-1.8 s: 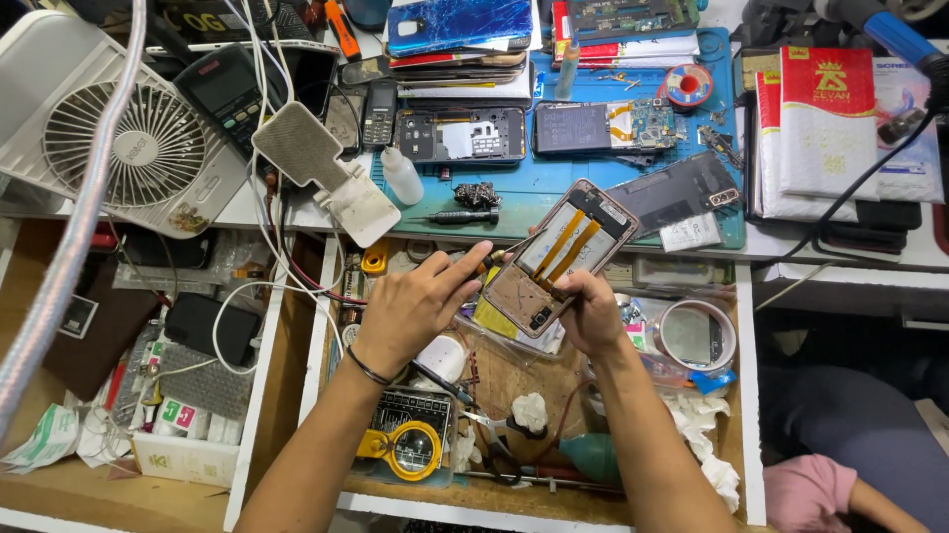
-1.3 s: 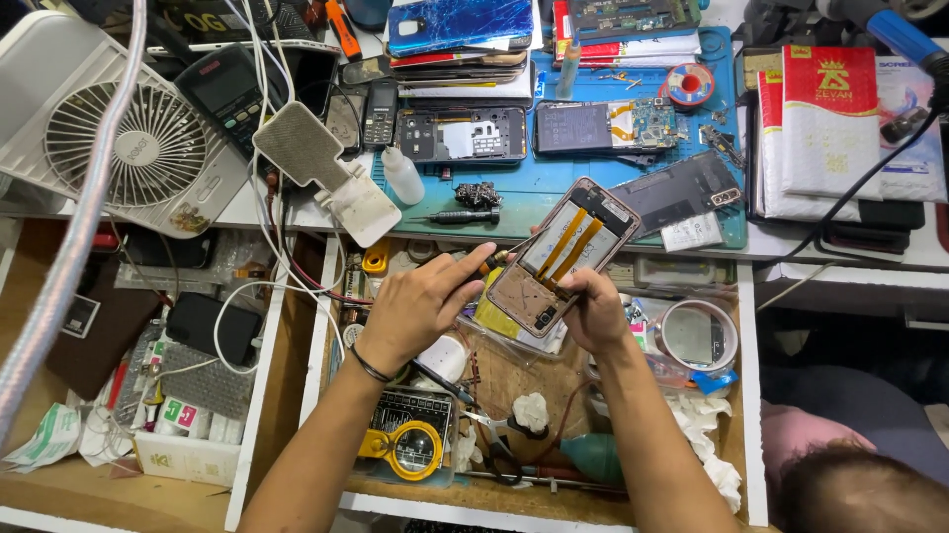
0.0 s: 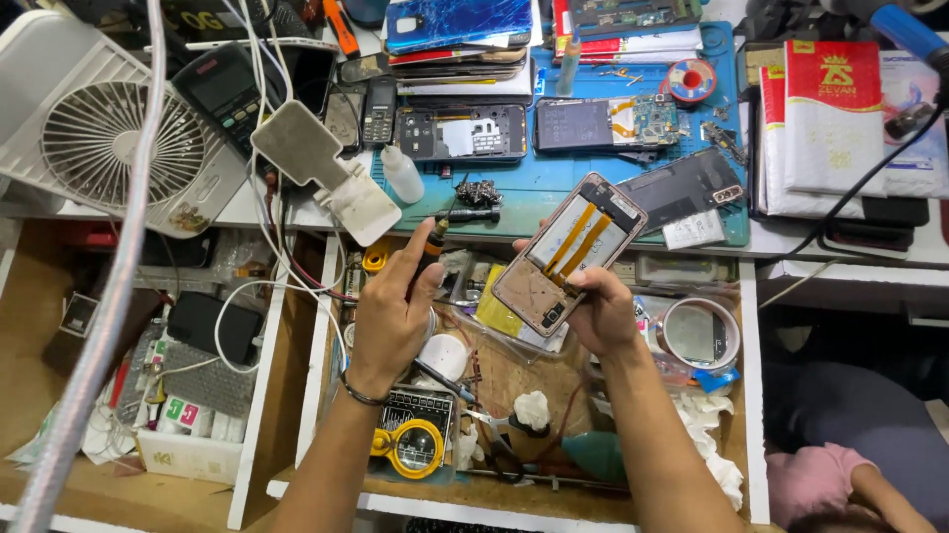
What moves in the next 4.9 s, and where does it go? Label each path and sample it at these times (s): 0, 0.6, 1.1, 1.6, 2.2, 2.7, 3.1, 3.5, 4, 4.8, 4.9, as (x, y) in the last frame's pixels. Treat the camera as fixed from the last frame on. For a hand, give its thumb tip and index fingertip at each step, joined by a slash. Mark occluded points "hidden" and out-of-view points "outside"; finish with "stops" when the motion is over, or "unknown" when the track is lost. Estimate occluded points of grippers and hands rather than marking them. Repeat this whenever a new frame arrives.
opened pink smartphone with orange flex cables: (569, 255) (587, 255) stops
orange and black rotary tool: (418, 281) (456, 295) (441, 292) (480, 298) (459, 299) (468, 305) (464, 286) (463, 274) (469, 272) (491, 307) (492, 307)
left hand: (437, 268)/(431, 224) (453, 286)/(468, 231) (432, 272)/(458, 230) (499, 308)/(505, 266) (457, 299)/(472, 251) (435, 288)/(497, 249) (421, 260)/(480, 312) (423, 250)/(492, 283) (439, 254)/(506, 266) (515, 306)/(521, 260) (516, 309)/(524, 264)
right hand: (576, 281)/(547, 224) (656, 243)/(569, 213) (657, 240)/(570, 209) stops

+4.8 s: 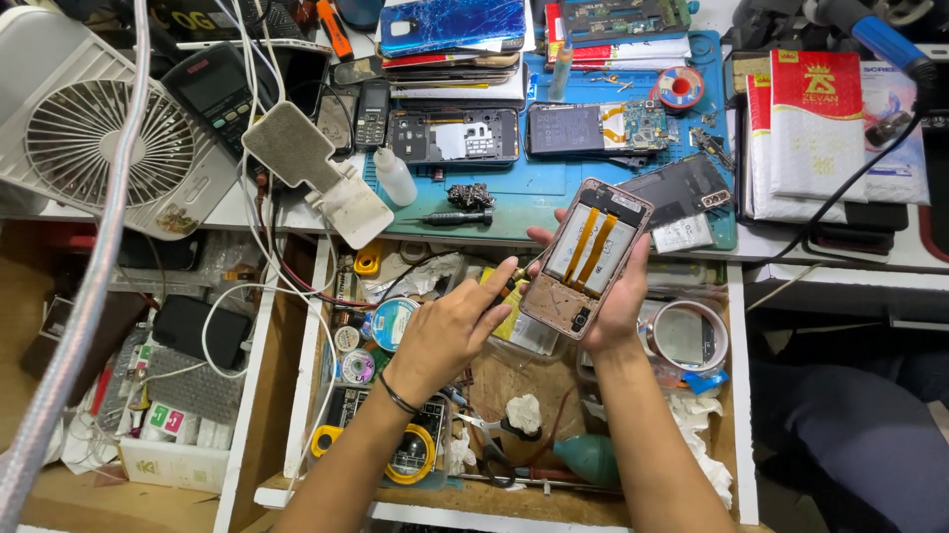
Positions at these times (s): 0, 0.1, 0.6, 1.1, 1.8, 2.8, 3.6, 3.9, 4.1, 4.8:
opened pink smartphone with orange flex cables: (586, 259) (585, 259) (584, 260) (580, 262) (579, 262) (578, 263) (570, 265) stops
orange and black rotary tool: (483, 308) (484, 308) (483, 309) (485, 305) (487, 304) (483, 307) (486, 296) (485, 297) (488, 294) (490, 288)
left hand: (507, 307)/(513, 261) (508, 310)/(516, 265) (503, 308)/(515, 267) (504, 301)/(512, 262) (512, 300)/(517, 259) (504, 303)/(512, 262) (508, 286)/(514, 247) (511, 284)/(515, 244) (512, 283)/(516, 243) (514, 277)/(519, 232)
right hand: (648, 235)/(559, 210) (648, 237)/(559, 210) (646, 237)/(554, 210) (642, 238)/(550, 212) (641, 237)/(551, 212) (643, 242)/(550, 213) (631, 242)/(540, 217) stops

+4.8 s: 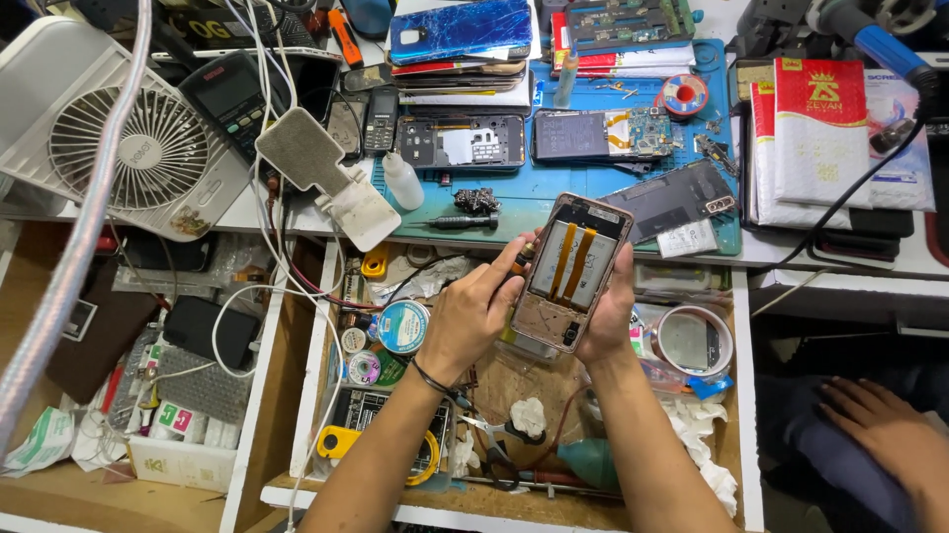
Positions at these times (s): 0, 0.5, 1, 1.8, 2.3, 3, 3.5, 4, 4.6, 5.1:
opened pink smartphone with orange flex cables: (571, 272) (571, 273) (567, 277) (569, 276) (594, 266) stops
orange and black rotary tool: (495, 290) (497, 289) (491, 289) (490, 284) (476, 338) (421, 315) (404, 332) (482, 334) stops
left hand: (520, 280)/(525, 236) (521, 277)/(528, 235) (515, 275)/(519, 234) (515, 267)/(516, 225) (499, 334)/(505, 285) (395, 305)/(353, 248) (374, 314)/(346, 253) (512, 330)/(521, 283) stops
right hand: (629, 246)/(550, 225) (626, 250)/(544, 228) (624, 248)/(537, 234) (623, 247)/(533, 233) (652, 247)/(572, 218) (652, 244)/(567, 220) (643, 245)/(561, 223) (649, 256)/(584, 215) (649, 250)/(571, 216) (648, 252)/(572, 217)

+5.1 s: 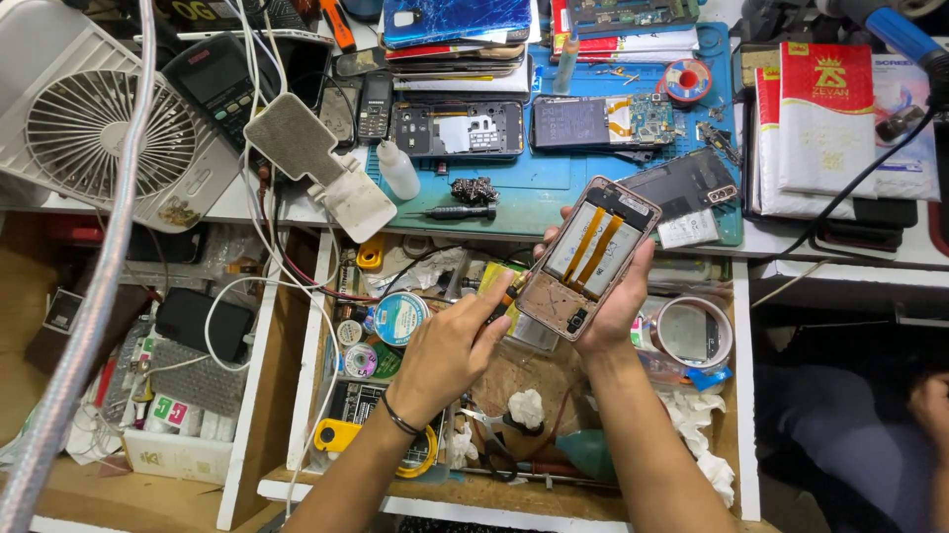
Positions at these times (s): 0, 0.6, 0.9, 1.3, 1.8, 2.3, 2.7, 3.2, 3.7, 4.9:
orange and black rotary tool: (474, 330) (477, 327) (477, 326) (479, 323) (477, 323) (478, 321) (480, 318) (486, 310) (489, 306) (469, 301)
left hand: (506, 322)/(513, 274) (508, 319)/(515, 272) (506, 316)/(513, 270) (507, 315)/(514, 269) (506, 314)/(513, 268) (507, 311)/(514, 265) (509, 309)/(514, 263) (512, 303)/(517, 259) (513, 297)/(517, 255) (499, 290)/(499, 244)
right hand: (648, 244)/(570, 208) (642, 243)/(567, 210) (639, 248)/(572, 212) (638, 244)/(557, 214) (637, 243)/(550, 215) (637, 242)/(550, 215) (636, 242)/(549, 214) (634, 245)/(558, 215) stops

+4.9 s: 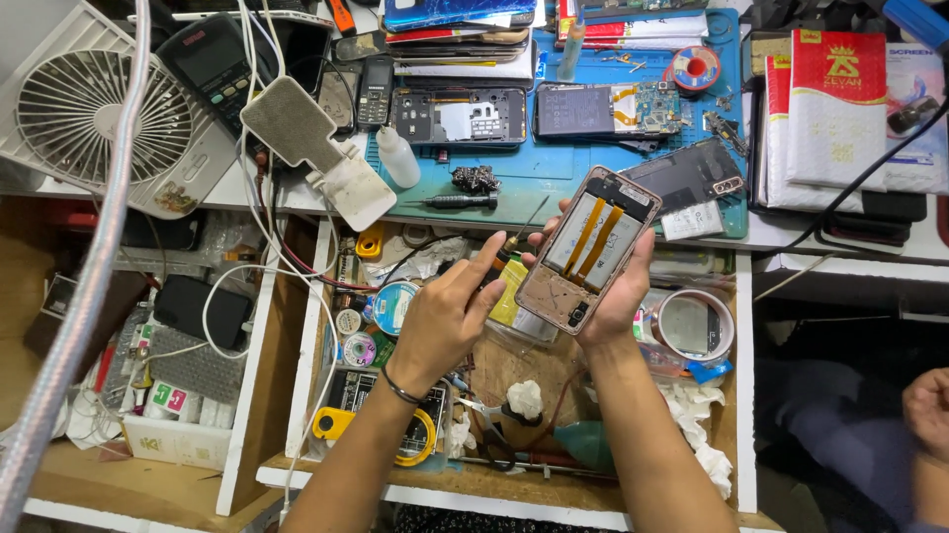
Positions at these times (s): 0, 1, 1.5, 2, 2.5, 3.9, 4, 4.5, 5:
opened pink smartphone with orange flex cables: (589, 250) (586, 251) (583, 253) (578, 255) (572, 257) (577, 259) (575, 260) (570, 263) (567, 264)
left hand: (502, 282)/(502, 235) (513, 296)/(520, 256) (507, 289)/(513, 246) (501, 287)/(509, 246) (502, 286)/(510, 243) (504, 289)/(510, 244) (504, 289)/(510, 245) (500, 286)/(508, 244) (507, 278)/(513, 235)
right hand: (653, 232)/(564, 204) (649, 233)/(563, 203) (648, 233)/(560, 206) (641, 232)/(548, 208) (626, 238)/(546, 212) (634, 233)/(545, 211) (631, 234)/(543, 212) (630, 237)/(537, 217) (626, 237)/(536, 218)

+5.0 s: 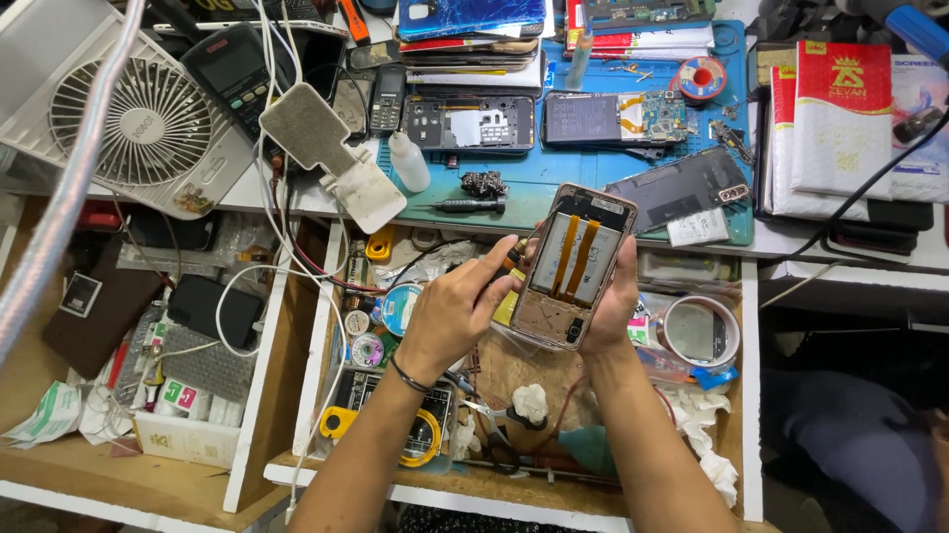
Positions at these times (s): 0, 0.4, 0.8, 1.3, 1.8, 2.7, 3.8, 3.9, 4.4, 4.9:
opened pink smartphone with orange flex cables: (572, 266) (570, 268) (570, 269) (568, 270) (568, 268) (569, 272) (559, 280) (560, 282) (545, 290) (551, 288)
orange and black rotary tool: (483, 287) (485, 286) (485, 284) (485, 283) (485, 282) (448, 265) (421, 247) (415, 239) (480, 213) (480, 202)
left hand: (513, 279)/(519, 237) (513, 275)/(517, 233) (511, 273)/(515, 231) (510, 272)/(514, 229) (511, 270)/(513, 228) (484, 269)/(498, 225) (445, 250)/(478, 218) (440, 242)/(470, 210) (529, 222)/(515, 204) (524, 207)/(520, 188)
right hand: (630, 240)/(541, 221) (632, 236)/(539, 219) (632, 236)/(540, 221) (628, 237)/(536, 220) (631, 238)/(537, 219) (626, 238)/(535, 229) (607, 238)/(517, 243) (602, 238)/(516, 244) (588, 231)/(506, 257) (594, 239)/(517, 258)

